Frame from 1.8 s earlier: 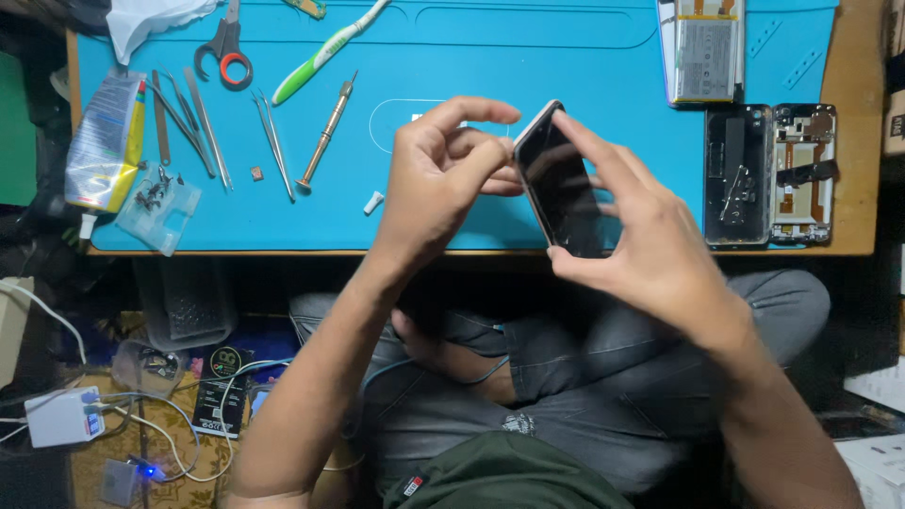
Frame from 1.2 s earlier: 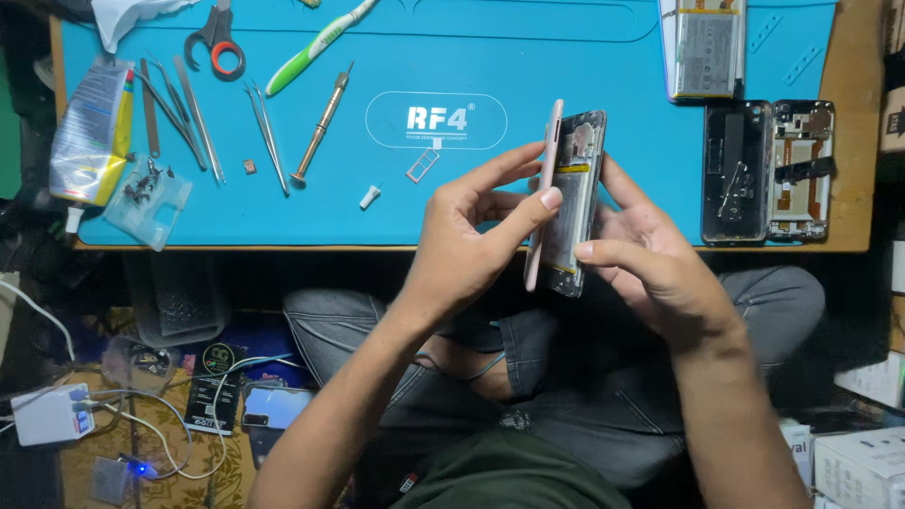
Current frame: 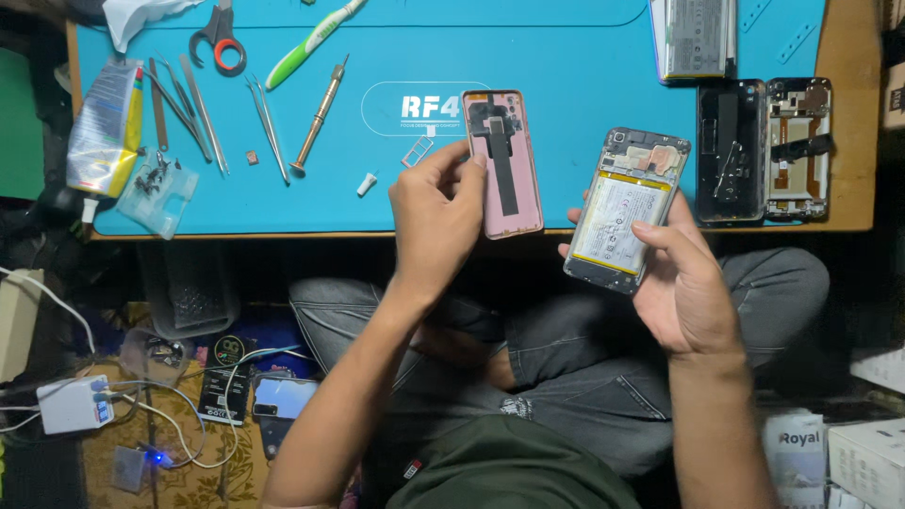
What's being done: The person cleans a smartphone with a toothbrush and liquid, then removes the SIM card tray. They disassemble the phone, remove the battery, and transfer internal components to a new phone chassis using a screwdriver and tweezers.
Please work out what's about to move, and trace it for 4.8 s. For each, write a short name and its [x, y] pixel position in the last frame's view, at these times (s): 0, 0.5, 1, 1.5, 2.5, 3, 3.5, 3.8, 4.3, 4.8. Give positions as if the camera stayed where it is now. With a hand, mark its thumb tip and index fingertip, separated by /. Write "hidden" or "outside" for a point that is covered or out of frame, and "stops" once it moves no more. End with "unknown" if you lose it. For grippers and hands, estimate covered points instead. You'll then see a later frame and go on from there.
smartphone body with battery: [625, 211] [599, 228] [593, 308] [654, 385] [552, 375] [602, 181] [536, 147] [534, 142] [552, 146] [562, 141]
copper precision screwdriver: [320, 116] [320, 116] [320, 116] [320, 116] [320, 116] [320, 116] [348, 65] [480, 161] [553, 163] [574, 155]
blue charging cable: [415, 361] [415, 361] [415, 361] [437, 396] [423, 411] [342, 356] stops
left hand: [475, 157]/[495, 149] [377, 170]/[378, 152] [388, 213]/[365, 198] [420, 377]/[428, 376] [444, 416]/[434, 398] [400, 233]/[409, 218] [336, 74]/[340, 68] [489, 162]/[496, 116] [551, 170]/[561, 146] [561, 173]/[577, 147]
right hand: [633, 226]/[634, 167] [604, 243]/[605, 189] [602, 326]/[595, 259] [667, 409]/[657, 338] [560, 404]/[562, 321] [600, 180]/[624, 130] [538, 139]/[544, 83] [555, 139]/[539, 79] [570, 159]/[562, 80] [575, 162]/[576, 79]

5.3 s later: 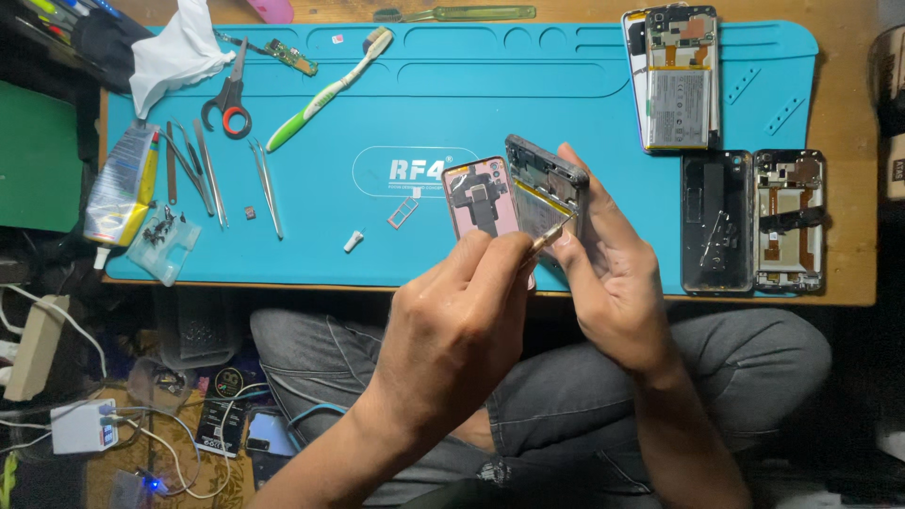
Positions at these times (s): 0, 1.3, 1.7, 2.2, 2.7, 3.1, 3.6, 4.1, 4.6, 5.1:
smartphone body with battery: [547, 206] [551, 202] [555, 200] [583, 227] [580, 226] [571, 230] [567, 233] [563, 232] [562, 234] [555, 235]
copper precision screwdriver: [537, 246] [523, 259] [531, 252] [481, 244] [479, 239] [477, 235] [523, 239] [509, 250] [519, 242] [513, 243]
left hand: [525, 258]/[524, 271] [552, 269]/[527, 239] [552, 254]/[535, 256] [476, 266]/[483, 195] [473, 259]/[459, 271] [473, 251]/[481, 231] [515, 253]/[526, 242] [519, 256]/[511, 235] [510, 252]/[506, 271] [512, 260]/[501, 266]
right hand: [554, 234]/[566, 155] [560, 230]/[572, 155] [561, 228]/[575, 154] [609, 223]/[612, 157] [603, 222]/[602, 156] [578, 232]/[592, 164] [574, 242]/[591, 169] [559, 245]/[564, 188] stops

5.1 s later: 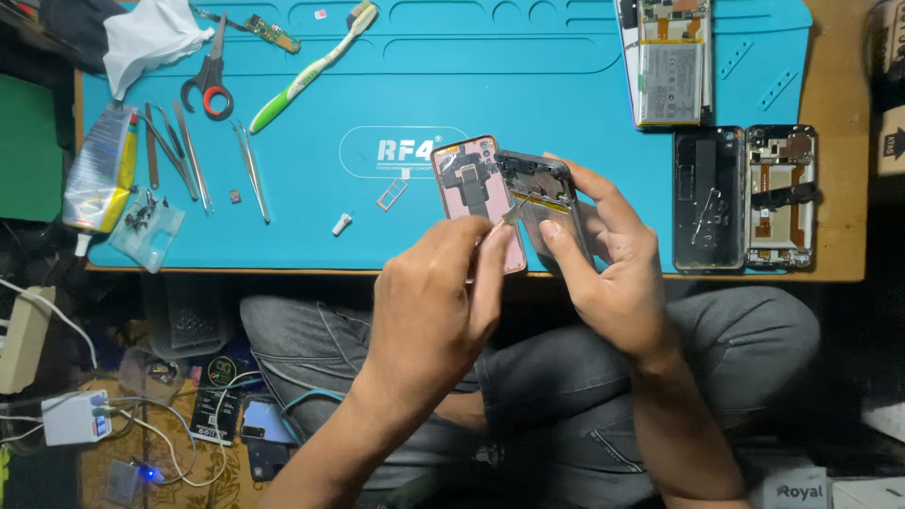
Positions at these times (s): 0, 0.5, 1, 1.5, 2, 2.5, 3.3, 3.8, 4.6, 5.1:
smartphone body with battery: [546, 212] [547, 211] [546, 210] [582, 218] [591, 225] [580, 208] [564, 215] [551, 214] stops
copper precision screwdriver: [503, 221] [491, 236] [492, 230] [457, 225] [452, 213] [447, 202] [494, 218] [481, 228] [489, 223] [475, 231]
left hand: [503, 237]/[491, 244] [503, 242]/[489, 222] [502, 237]/[493, 235] [458, 239]/[460, 181] [472, 241]/[454, 250] [445, 235]/[449, 200] [490, 233]/[491, 218] [496, 248]/[480, 203] [491, 230]/[474, 246] [491, 242]/[476, 227]
right hand: [547, 224]/[550, 165] [547, 224]/[558, 164] [546, 220]/[562, 153] [595, 207]/[582, 150] [609, 207]/[564, 146] [583, 205]/[602, 151] [564, 218]/[590, 157] [551, 224]/[565, 175] stops

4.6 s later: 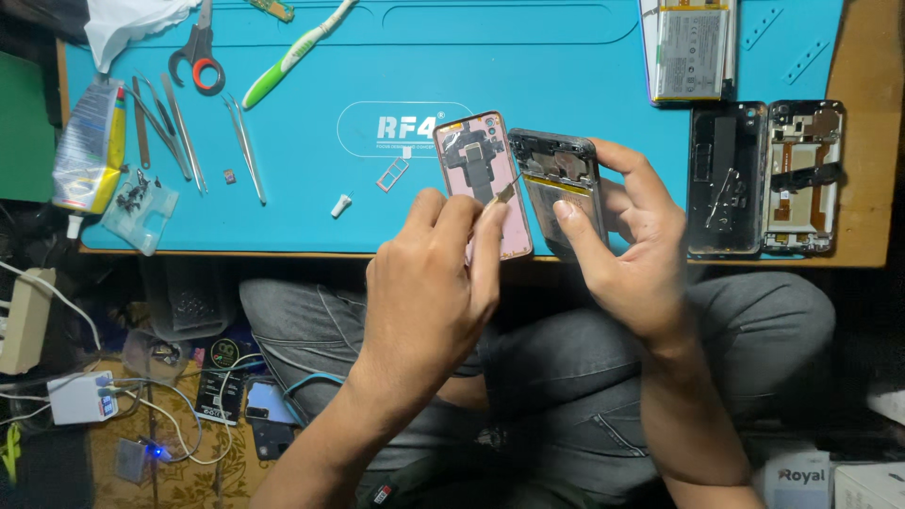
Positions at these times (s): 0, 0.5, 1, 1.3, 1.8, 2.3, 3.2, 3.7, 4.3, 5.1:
smartphone body with battery: [560, 197] [557, 196] [594, 180] [590, 182] [545, 215] [535, 226] [534, 236] [538, 247] [575, 199] [576, 195]
copper precision screwdriver: [495, 206] [480, 215] [472, 220] [472, 209] [357, 129] [324, 157] stops
SIM card tray: [392, 174] [392, 174] [392, 174] [392, 174] [392, 174] [392, 174] [392, 174] [392, 174] [392, 174] [455, 192]
small metal connector bracket: hidden hidden hidden hidden hidden [533, 194] [530, 198] [530, 203] [477, 197] [474, 191]
left hand: [497, 214]/[479, 230] [496, 226]/[481, 210] [470, 228]/[456, 235] [474, 212]/[453, 220] [338, 146]/[357, 108] [502, 205]/[498, 188] [510, 206]/[519, 180] [512, 204]/[508, 218] [457, 193]/[474, 195] [447, 192]/[443, 201]
right hand: [560, 203]/[576, 151] [558, 205]/[573, 151] [593, 177]/[621, 118] [591, 178]/[619, 120] [550, 209]/[560, 147] [537, 227]/[548, 153] [531, 236]/[529, 158] [539, 242]/[533, 157] [590, 188]/[603, 117] [583, 187]/[600, 122]

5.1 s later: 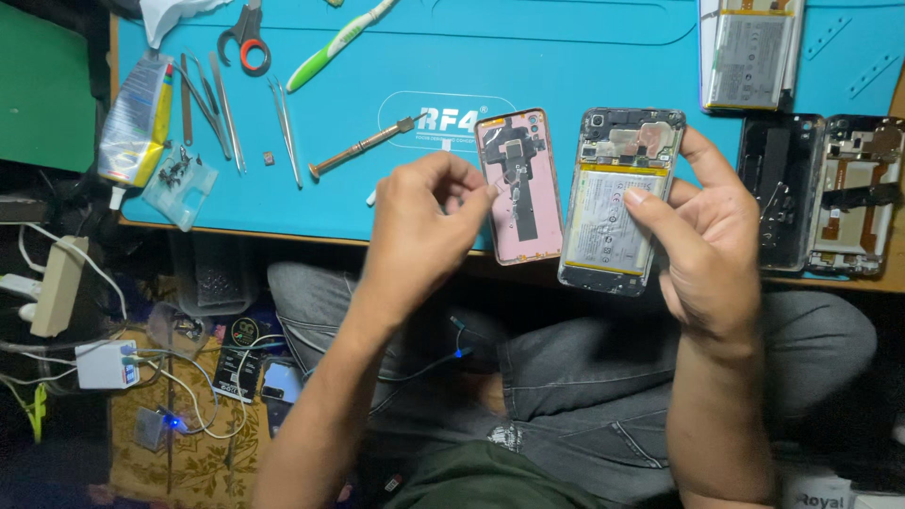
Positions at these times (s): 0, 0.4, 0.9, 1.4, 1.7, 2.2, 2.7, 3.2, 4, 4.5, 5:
smartphone body with battery: [621, 201] [601, 219] [576, 237] [579, 234] [578, 234] [569, 239] [621, 195] [636, 194] [545, 233] [481, 286] [475, 304]
SIM card tray: [496, 189] [532, 200] stops
left hand: [487, 189]/[484, 198] [505, 188]/[505, 188] [572, 220]/[572, 201] [588, 217]/[588, 202] [585, 219]/[586, 203] [566, 226]/[561, 227] [584, 247]/[561, 198] [581, 246]/[579, 200] [482, 277]/[474, 245] [440, 324]/[439, 318] [408, 331]/[426, 319]
right hand: [630, 192]/[652, 127] [611, 210]/[628, 145] [583, 232]/[586, 159] [584, 237]/[594, 157] [584, 235]/[591, 159] [569, 246]/[565, 179] [658, 176]/[589, 161] [705, 156]/[611, 140] [607, 190]/[512, 185] [530, 249]/[444, 245] [533, 271]/[444, 262]

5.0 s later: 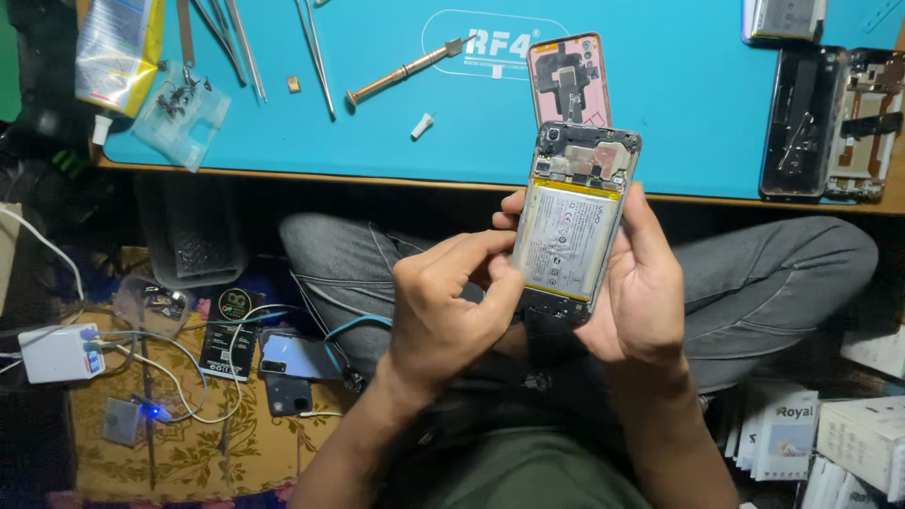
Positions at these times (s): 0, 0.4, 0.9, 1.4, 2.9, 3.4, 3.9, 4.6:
smartphone body with battery: [573, 223] [610, 222] [628, 239] [630, 221] [684, 216] [683, 204] [660, 220] [531, 211]
left hand: [497, 259]/[518, 244] [542, 242]/[548, 230] [582, 231]/[572, 231] [646, 265]/[641, 243] [672, 290]/[661, 273] [660, 325]/[676, 280] [596, 257]/[594, 263] [228, 90]/[236, 94]
right hand: [635, 185]/[531, 184] [677, 216]/[556, 188] [686, 225]/[577, 196] [674, 233]/[581, 198] [731, 251]/[636, 184] [674, 220]/[640, 168] [685, 226]/[612, 178] [565, 193]/[502, 161]

